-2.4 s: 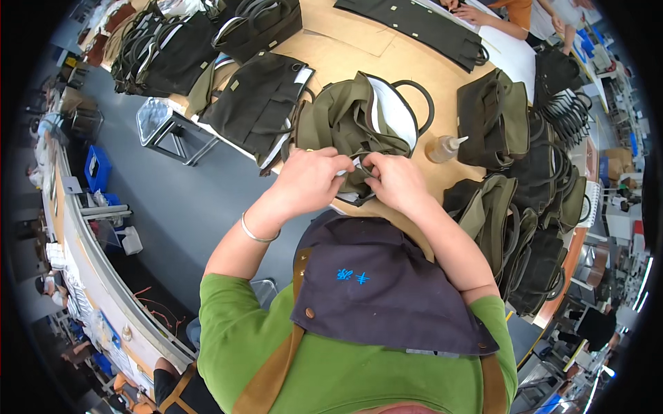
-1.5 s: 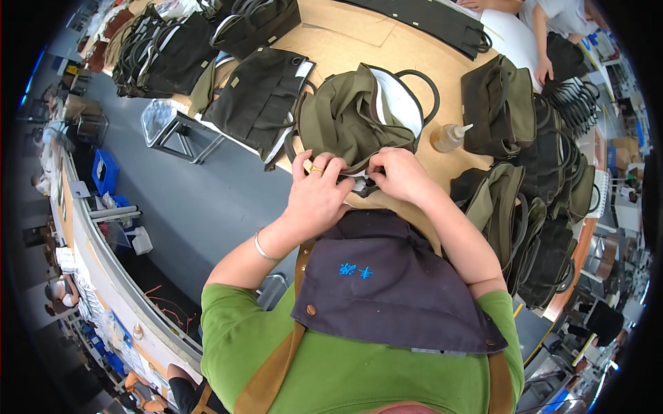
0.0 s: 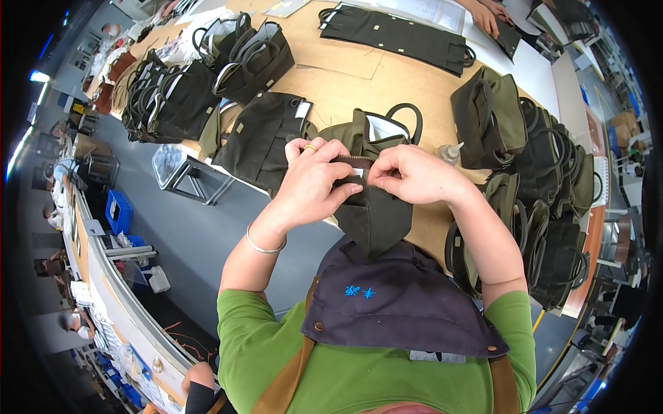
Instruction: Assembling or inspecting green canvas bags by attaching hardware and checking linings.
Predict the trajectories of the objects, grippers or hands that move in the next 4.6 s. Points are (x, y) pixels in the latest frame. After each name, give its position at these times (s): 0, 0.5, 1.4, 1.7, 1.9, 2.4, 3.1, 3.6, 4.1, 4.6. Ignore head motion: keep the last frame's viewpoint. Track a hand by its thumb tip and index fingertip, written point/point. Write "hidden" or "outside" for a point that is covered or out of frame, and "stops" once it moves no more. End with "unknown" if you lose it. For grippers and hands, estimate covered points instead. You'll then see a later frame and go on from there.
left hand: (354, 192)/(347, 181) (355, 194)/(348, 184) (356, 195)/(353, 184) (350, 188)/(346, 182) (351, 188)/(349, 180) (354, 179)/(352, 171) (364, 176)/(354, 170) (364, 179)/(354, 175) stops
right hand: (382, 182)/(374, 184) (385, 185)/(374, 186) (372, 200)/(378, 194) (378, 190)/(382, 180) (382, 179)/(382, 166) (383, 173)/(385, 171) (383, 174)/(378, 171) (384, 177)/(383, 177) stops

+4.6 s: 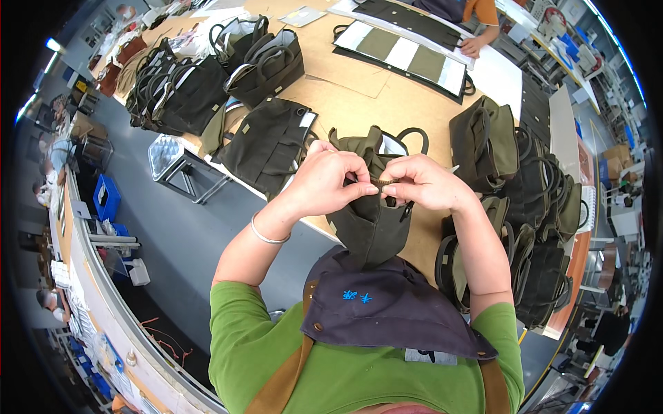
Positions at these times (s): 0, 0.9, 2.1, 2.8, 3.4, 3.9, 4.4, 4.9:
left hand: (369, 194)/(360, 189) (359, 193)/(356, 190) (359, 193)/(362, 189) (348, 188)/(358, 174) (372, 213)/(374, 203) (365, 209)/(367, 200) stops
right hand: (385, 193)/(382, 193) (369, 208)/(382, 198) (386, 214)/(398, 194) (383, 221)/(395, 198) (401, 201)/(397, 202) (403, 201)/(399, 199) (403, 199)/(400, 197) (403, 211)/(395, 205)

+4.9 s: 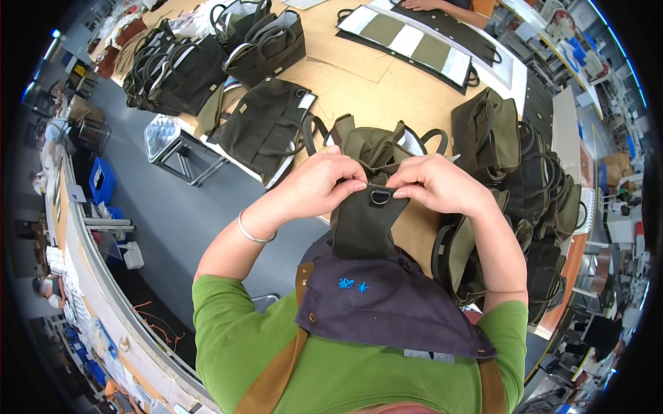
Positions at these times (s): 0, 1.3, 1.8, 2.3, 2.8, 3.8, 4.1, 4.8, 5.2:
dark green canvas bag with olive lining: (370, 189) (369, 186) (366, 189) (364, 191) (364, 188) (383, 164) (375, 154) (462, 122) (459, 112)
plastic glue bottle: (453, 159) (453, 159) (453, 159) (453, 159) (453, 159) (453, 159) (432, 166) (519, 196) (435, 206)
left hand: (362, 188)/(360, 186) (360, 161)/(347, 152) (365, 167)/(351, 166) (366, 189)/(370, 170) (359, 184)/(353, 176) (328, 195)/(300, 161) (344, 177)/(330, 149) (435, 131)/(442, 112) (450, 124)/(441, 116)
right hand: (401, 197)/(394, 189) (380, 188)/(383, 174) (382, 190)/(383, 185) (384, 197)/(385, 181) (402, 201)/(396, 177) (442, 179)/(457, 168) (427, 171)/(450, 160) (502, 228)/(521, 217) (425, 234)/(434, 217)

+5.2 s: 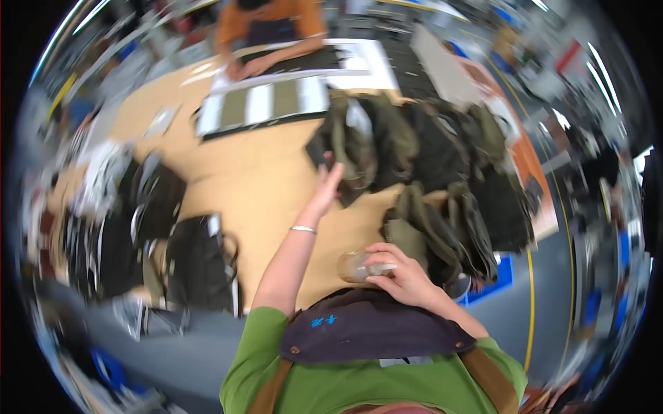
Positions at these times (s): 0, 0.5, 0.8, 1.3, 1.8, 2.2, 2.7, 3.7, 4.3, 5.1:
plastic glue bottle: (359, 267) (273, 313) (233, 361) (233, 413) outside outside (148, 300) (155, 270) stops
dark green canvas bag with loose zipper lining: (202, 264) (202, 264) (202, 264) (202, 264) (202, 264) (202, 264) (216, 259) (207, 243) (215, 235) (210, 253)
left hand: (340, 163)/(330, 156) (283, 308)/(274, 296) (267, 341)/(233, 331) (245, 388)/(226, 395) outside (240, 410)/(222, 413) (165, 299)/(147, 293) (211, 266)/(209, 240) (184, 233)/(187, 228) (206, 264)/(207, 256)
right hand: (374, 279)/(372, 262) (299, 294)/(287, 284) (244, 350)/(229, 344) (240, 405)/(219, 403) outside (243, 387)/(235, 381) (245, 269)/(266, 256) (223, 233)/(229, 237) (260, 229)/(256, 234) (212, 258)/(209, 245)

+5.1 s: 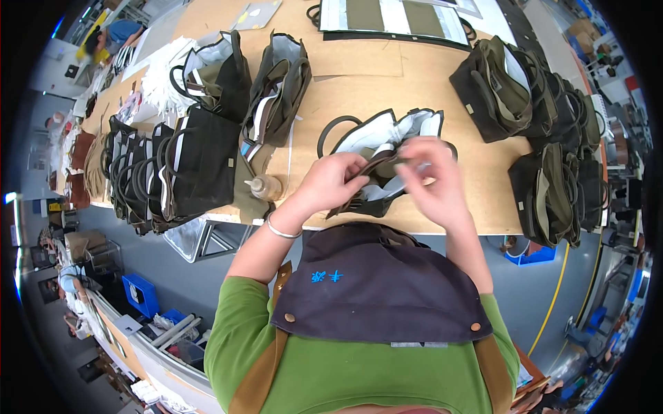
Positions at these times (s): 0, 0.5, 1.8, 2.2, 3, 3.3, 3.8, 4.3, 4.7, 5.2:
dark green canvas bag with loose zipper lining: (383, 166) (382, 160) (386, 160) (387, 159) (369, 156) (369, 158) (366, 155) (364, 156) (366, 160) (361, 155)
left hand: (362, 178)/(361, 168) (314, 148)/(314, 134) (376, 171)/(383, 155) (371, 177)/(398, 164) (375, 209)/(377, 204) (383, 206)/(380, 204) (351, 165)/(349, 154) (369, 201)/(370, 187) (382, 219)/(387, 210) (370, 208)/(371, 190)
right hand: (405, 172)/(410, 155) (421, 159)/(426, 155) (401, 180)/(402, 171) (393, 163)/(403, 167) (394, 121)/(397, 128) (390, 122)/(391, 128) (379, 152)/(382, 153) (375, 162)/(379, 153) (376, 133)/(380, 124) (370, 167)/(374, 166)

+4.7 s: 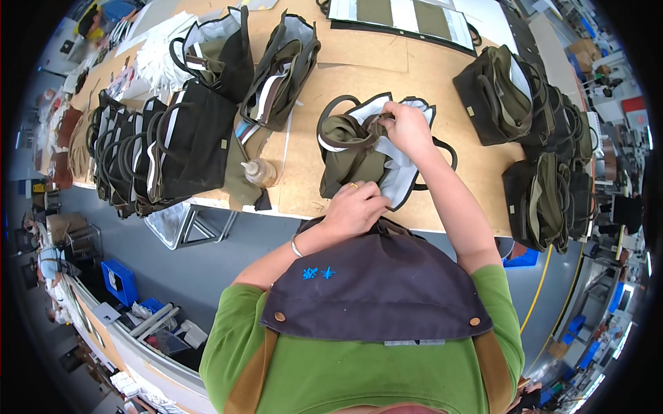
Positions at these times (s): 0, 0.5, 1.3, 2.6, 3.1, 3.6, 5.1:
left hand: (381, 211)/(386, 203) (368, 200)/(370, 182) (384, 155)/(381, 150) (404, 155)/(394, 152) (405, 156)/(396, 153) (405, 157)/(396, 155) (400, 162)/(397, 151)
right hand: (379, 125)/(383, 117) (372, 158)/(376, 157) (401, 144)/(398, 139) (419, 144)/(414, 143) (420, 147)/(414, 145) (420, 145)/(416, 147) (418, 155)/(415, 152)

